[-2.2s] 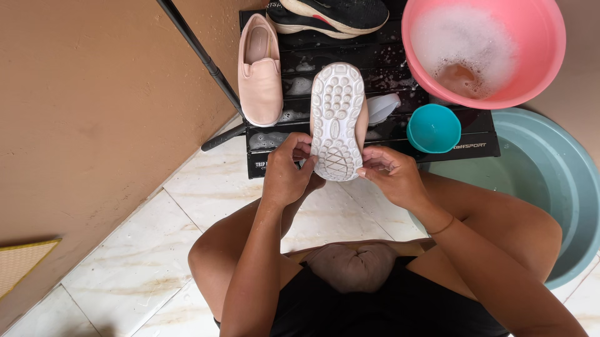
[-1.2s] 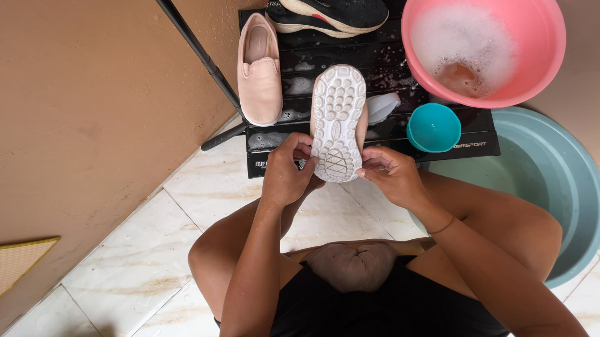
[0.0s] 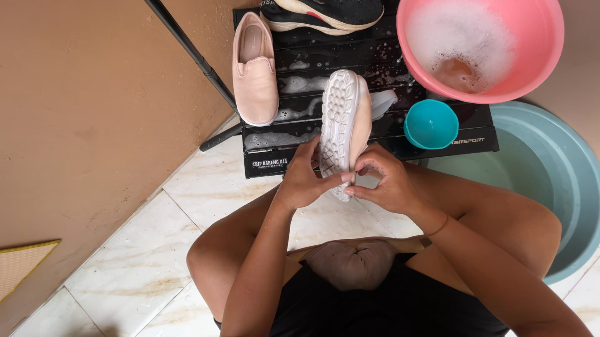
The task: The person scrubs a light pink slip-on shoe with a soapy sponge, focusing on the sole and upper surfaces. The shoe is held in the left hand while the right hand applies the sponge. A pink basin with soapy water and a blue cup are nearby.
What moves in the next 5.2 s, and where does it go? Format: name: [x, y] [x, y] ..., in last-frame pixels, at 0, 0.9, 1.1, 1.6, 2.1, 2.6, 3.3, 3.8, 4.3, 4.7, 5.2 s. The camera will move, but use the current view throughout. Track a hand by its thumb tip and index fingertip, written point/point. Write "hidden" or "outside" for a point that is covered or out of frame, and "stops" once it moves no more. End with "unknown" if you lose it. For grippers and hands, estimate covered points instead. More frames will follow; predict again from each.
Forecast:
light pink slip-on shoe: [344, 134] [345, 153] [338, 156] [317, 145] [326, 146] [334, 139] [332, 159] [332, 151] [330, 155] [331, 147] [333, 146]
pale blue scrub brush: [382, 103] [382, 103] [382, 103] [382, 103] [374, 90] [449, 62] [348, 121] [352, 109] [340, 121] [360, 102] [367, 95]
left hand: [353, 176]/[320, 136] [329, 178]/[322, 149] [318, 175]/[315, 149] [292, 147]/[308, 131] [311, 153]/[321, 136] [312, 151]/[326, 125] [330, 160]/[322, 141] [328, 162]/[320, 147] [325, 159]/[316, 143] [325, 157]/[321, 139] [326, 158]/[321, 142]
right hand: [348, 191]/[356, 168] [347, 168]/[356, 164] [343, 177]/[349, 170] [363, 160]/[363, 146] [384, 92]/[373, 73] [464, 70]/[444, 55] [354, 131]/[332, 117] [342, 125]/[345, 101] [327, 140]/[330, 109] [341, 114]/[354, 94] [347, 109]/[359, 93]

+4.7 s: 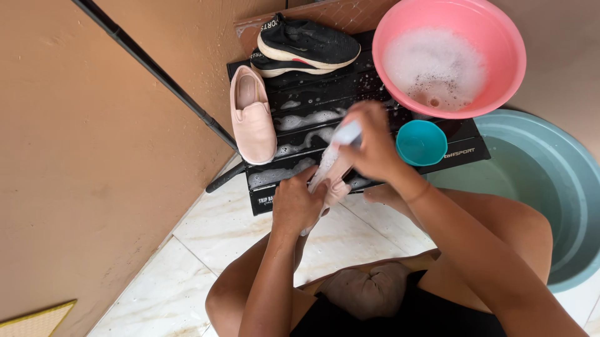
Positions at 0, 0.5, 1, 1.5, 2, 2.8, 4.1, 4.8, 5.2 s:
pale blue scrub brush: [349, 132] [354, 126] [354, 126] [357, 124] [343, 140] [349, 137] [343, 149] [324, 175] [362, 128]
left hand: [324, 186]/[318, 169] [326, 187]/[319, 172] [325, 190]/[320, 177] [324, 190]/[320, 175] [321, 192]/[317, 176] [322, 193]/[317, 173] [334, 197]/[318, 173] stops
right hand: [334, 144]/[342, 125] [339, 139]/[348, 124] [341, 141]/[348, 123] [342, 138]/[349, 121] [335, 155]/[336, 137] [336, 152]/[339, 134] [335, 158]/[335, 145] [314, 193]/[311, 172] [346, 141]/[356, 125]

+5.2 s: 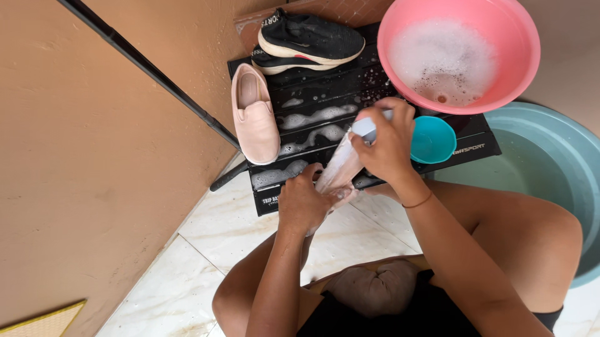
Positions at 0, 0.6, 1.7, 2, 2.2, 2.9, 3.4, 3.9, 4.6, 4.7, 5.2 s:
light pink slip-on shoe: [337, 177] [331, 184] [335, 185] [332, 186] [335, 182] [326, 179] [318, 191] stops
pale blue scrub brush: [368, 125] [339, 162] [335, 172] [342, 159] [330, 176] [359, 150] [359, 152] [358, 148] [357, 145] [362, 142] [363, 145]
left hand: [338, 196]/[321, 168] [336, 197]/[321, 170] [337, 199]/[325, 174] [338, 198]/[323, 171] [335, 199]/[325, 177] [318, 204]/[307, 173] [332, 193]/[321, 172] stops
right hand: [352, 139]/[361, 122] [335, 172]/[334, 159] [324, 191]/[324, 174] [327, 176]/[331, 157] [320, 197]/[322, 178] [347, 156]/[359, 139] [347, 161]/[356, 139] [348, 153]/[353, 137] [348, 153]/[354, 128] [354, 150]/[360, 130] [358, 148]/[364, 136]

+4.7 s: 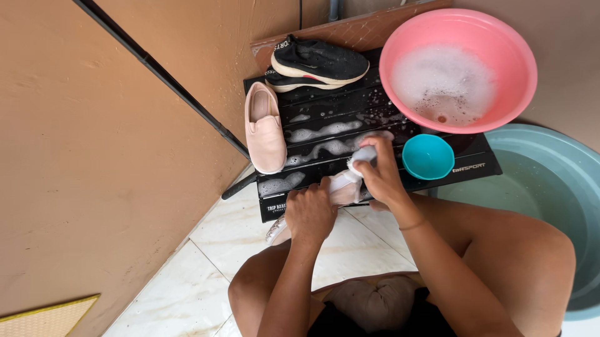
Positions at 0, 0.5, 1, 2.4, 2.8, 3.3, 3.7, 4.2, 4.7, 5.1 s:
light pink slip-on shoe: [321, 204] [320, 202] [320, 193] [352, 187] [346, 194] [349, 190] [340, 198] [344, 193] [342, 201] [346, 194]
pale blue scrub brush: [363, 157] [363, 160] [371, 160] [375, 143] [360, 175] [372, 153] [355, 177] [367, 148] [356, 179] [363, 141]
left hand: [335, 208]/[325, 188] [334, 208]/[324, 186] [326, 204]/[316, 179] [375, 187]/[350, 148] [369, 186]/[348, 153] [368, 189]/[349, 151] [372, 191]/[343, 154] [368, 184]/[343, 152] [365, 184]/[343, 154] [375, 198]/[345, 145]
right hand: [355, 164]/[361, 146] [358, 162]/[364, 151] [388, 153]/[378, 141] [350, 160]/[360, 136] [336, 198]/[346, 175] [350, 172]/[359, 155] [336, 204]/[343, 181] [345, 165]/[351, 149] [335, 205]/[344, 184] [344, 159]/[354, 139]

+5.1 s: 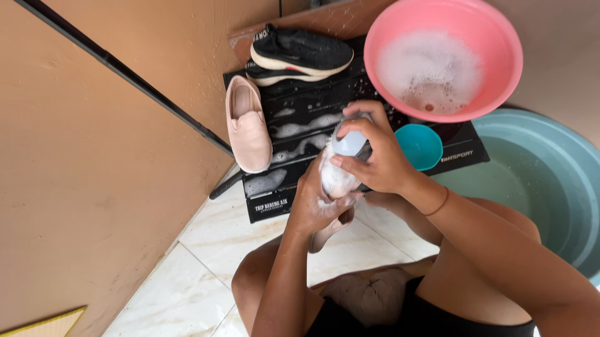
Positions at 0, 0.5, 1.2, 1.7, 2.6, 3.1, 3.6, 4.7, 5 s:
light pink slip-on shoe: [336, 191] [336, 192] [335, 190] [337, 208] [329, 210] [333, 200] [335, 191] stops
pale blue scrub brush: [351, 137] [358, 131] [356, 131] [344, 170] [335, 190] [345, 160] [357, 138] [361, 146] [364, 141]
left hand: [365, 194]/[332, 140] [356, 186]/[331, 140] [356, 187]/[328, 141] [359, 189]/[341, 143] [346, 188]/[333, 144] [351, 193]/[332, 144] [345, 188]/[333, 143] [361, 192]/[333, 147] [357, 189]/[331, 146]
right hand: [331, 156]/[341, 134] [339, 146]/[350, 133] [339, 146]/[355, 125] [323, 198]/[333, 169] [318, 219]/[318, 196] [326, 184]/[338, 150] [334, 154]/[351, 131] [342, 162]/[360, 133] [340, 162]/[351, 139]

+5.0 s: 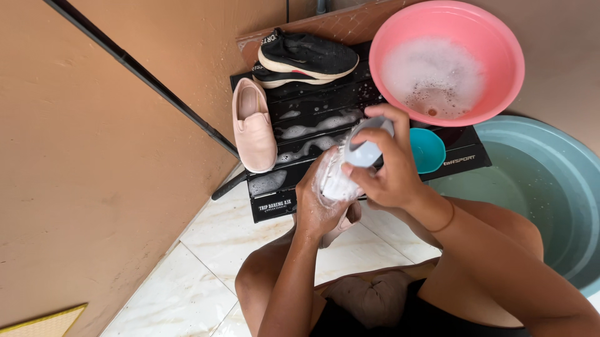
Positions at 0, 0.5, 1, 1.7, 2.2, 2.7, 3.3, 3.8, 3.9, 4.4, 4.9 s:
light pink slip-on shoe: [339, 194] [332, 200] [327, 202] [335, 197] [334, 201] [337, 210] [353, 200] [343, 208] stops
pale blue scrub brush: [367, 144] [352, 175] [343, 197] [361, 158] [355, 172] [348, 187] [366, 149] [354, 169] [355, 170] [360, 160] [351, 171]
left hand: [359, 191]/[335, 149] [353, 188]/[332, 150] [347, 188]/[326, 151] [353, 188]/[332, 150] [346, 191]/[335, 150] [356, 190]/[342, 159] [368, 203]/[351, 168] [366, 201]/[346, 172] [364, 198]/[344, 171] [367, 198]/[349, 176] [363, 201]/[342, 173]
right hand: [345, 165]/[355, 142] [335, 206]/[340, 178] [331, 227]/[328, 204] [339, 178]/[346, 155] [335, 198]/[339, 171] [336, 222]/[336, 184] [359, 156]/[361, 130] [339, 190]/[342, 159] [340, 190]/[344, 160] [347, 175]/[347, 152] [337, 189]/[338, 160]

